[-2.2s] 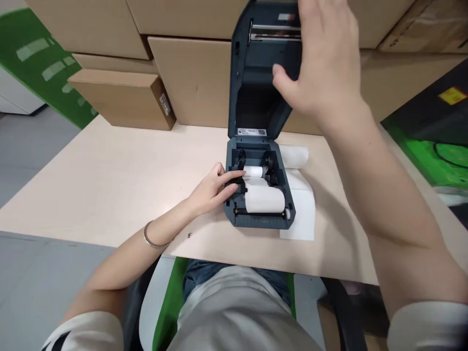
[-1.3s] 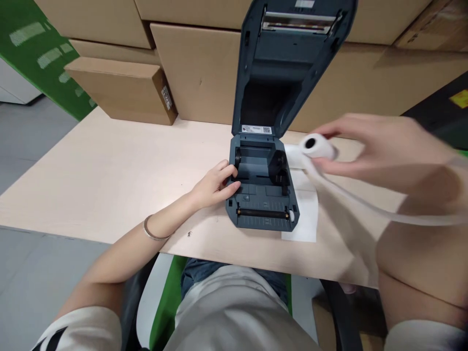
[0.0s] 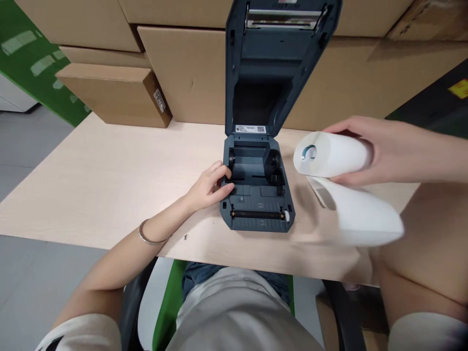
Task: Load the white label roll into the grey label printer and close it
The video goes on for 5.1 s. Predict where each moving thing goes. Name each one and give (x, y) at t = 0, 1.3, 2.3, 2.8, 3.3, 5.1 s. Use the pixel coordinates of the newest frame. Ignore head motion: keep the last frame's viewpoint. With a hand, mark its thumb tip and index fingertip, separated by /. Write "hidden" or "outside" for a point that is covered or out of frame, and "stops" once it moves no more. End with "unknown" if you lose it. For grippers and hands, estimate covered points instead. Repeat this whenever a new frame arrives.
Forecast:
grey label printer: (256, 174) (256, 174) (256, 174) (258, 174) (261, 174) (259, 150)
wide white label roll: (333, 156) (253, 165) stops
left hand: (234, 184)/(228, 183) (229, 180)/(231, 184) (226, 182)/(236, 176) (237, 243)/(251, 217) (209, 229)/(234, 171) unknown
right hand: (331, 176)/(320, 138) (241, 235)/(238, 201) (264, 228)/(247, 211) unknown

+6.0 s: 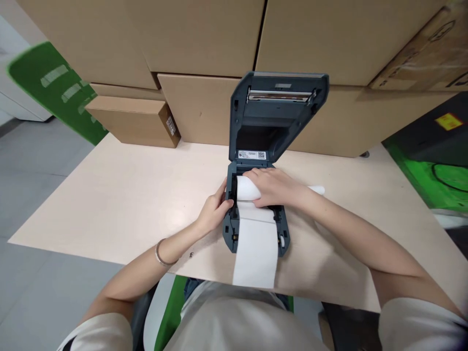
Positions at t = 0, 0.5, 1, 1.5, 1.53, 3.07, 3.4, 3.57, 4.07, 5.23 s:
wide white label roll: (252, 188) (313, 179) (292, 182) stops
small narrow white paper roll: (316, 190) (322, 192) (331, 194) (342, 198) (341, 200) (252, 195) (252, 195) (252, 195) (252, 195) hidden
left hand: (231, 201)/(231, 177) (231, 201)/(231, 177) (230, 200)/(231, 176) (230, 201)/(230, 176) (230, 201)/(230, 176) (239, 200)/(232, 180) (241, 199)/(233, 185) (241, 199)/(233, 185) (254, 290)/(270, 272) (234, 213)/(227, 180)
right hand: (257, 197)/(247, 180) (313, 192)/(307, 164) (301, 192)/(290, 170) (341, 204)/(324, 196) (340, 208)/(321, 199) (268, 262)/(251, 253) unknown

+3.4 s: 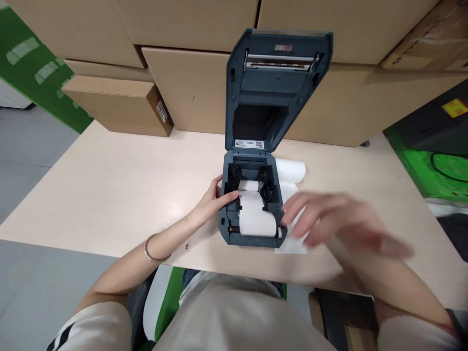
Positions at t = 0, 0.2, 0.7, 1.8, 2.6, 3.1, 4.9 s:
grey label printer: (252, 189) (252, 189) (253, 188) (255, 195) (253, 204) (254, 203) (255, 196)
left hand: (237, 191)/(229, 176) (237, 190)/(229, 176) (250, 280)/(266, 263) (229, 205)/(222, 171) (233, 206)/(226, 171) (234, 206)/(226, 169) (222, 196)/(225, 171)

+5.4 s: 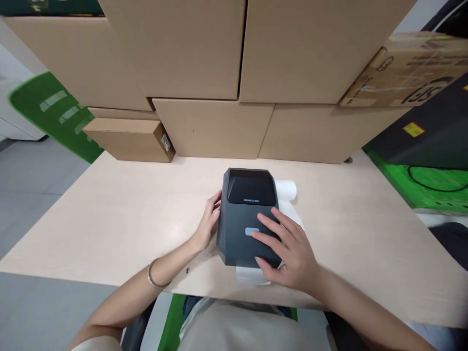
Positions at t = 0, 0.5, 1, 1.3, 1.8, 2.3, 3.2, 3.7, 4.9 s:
wide white label roll: (285, 190) (285, 190) (285, 190) (285, 190) (285, 190) (285, 190) (285, 190) (290, 194) (248, 201)
small narrow white paper roll: hidden hidden (246, 207) (246, 207) (246, 207) (244, 209) (308, 200) hidden (307, 203)
left hand: (216, 208)/(221, 191) (210, 202)/(221, 192) (229, 214)/(224, 192) (230, 208)/(223, 189) (234, 209)/(222, 183) (233, 211)/(226, 183) (227, 209)/(226, 183) stops
right hand: (261, 249)/(254, 234) (271, 256)/(267, 237) (280, 115)/(273, 107) (273, 92)/(267, 101) (246, 194)/(250, 195) (244, 207)/(244, 206) (309, 199)/(300, 190) (296, 203)/(286, 186) (236, 244)/(237, 222)

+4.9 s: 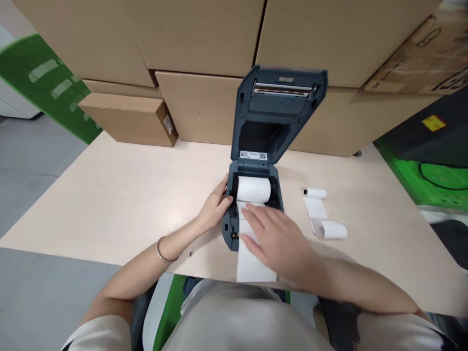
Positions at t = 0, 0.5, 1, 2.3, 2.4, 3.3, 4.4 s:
left hand: (231, 196)/(232, 171) (234, 196)/(232, 173) (211, 181)/(231, 173) (241, 250)/(258, 230) (239, 249)/(257, 230) (211, 218)/(224, 189) (234, 197)/(233, 175)
right hand: (242, 230)/(243, 209) (243, 267)/(241, 234) (350, 63)/(303, 47) (273, 242)/(273, 212) (273, 241)/(271, 211) (264, 255)/(264, 226) (276, 115)/(279, 89)

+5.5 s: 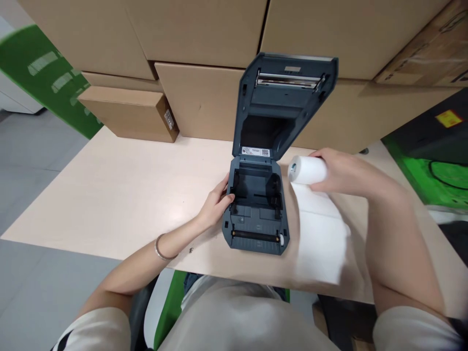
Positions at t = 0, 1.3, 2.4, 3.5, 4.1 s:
wide white label roll: (308, 171) (297, 172) stops
left hand: (233, 193)/(236, 171) (233, 195)/(236, 172) (236, 196)/(234, 173) (241, 196)/(234, 173) (242, 204)/(235, 172)
right hand: (310, 181)/(308, 161) (264, 193)/(255, 185) (268, 237)/(264, 240) (257, 254)/(248, 232) (368, 116)/(381, 64)

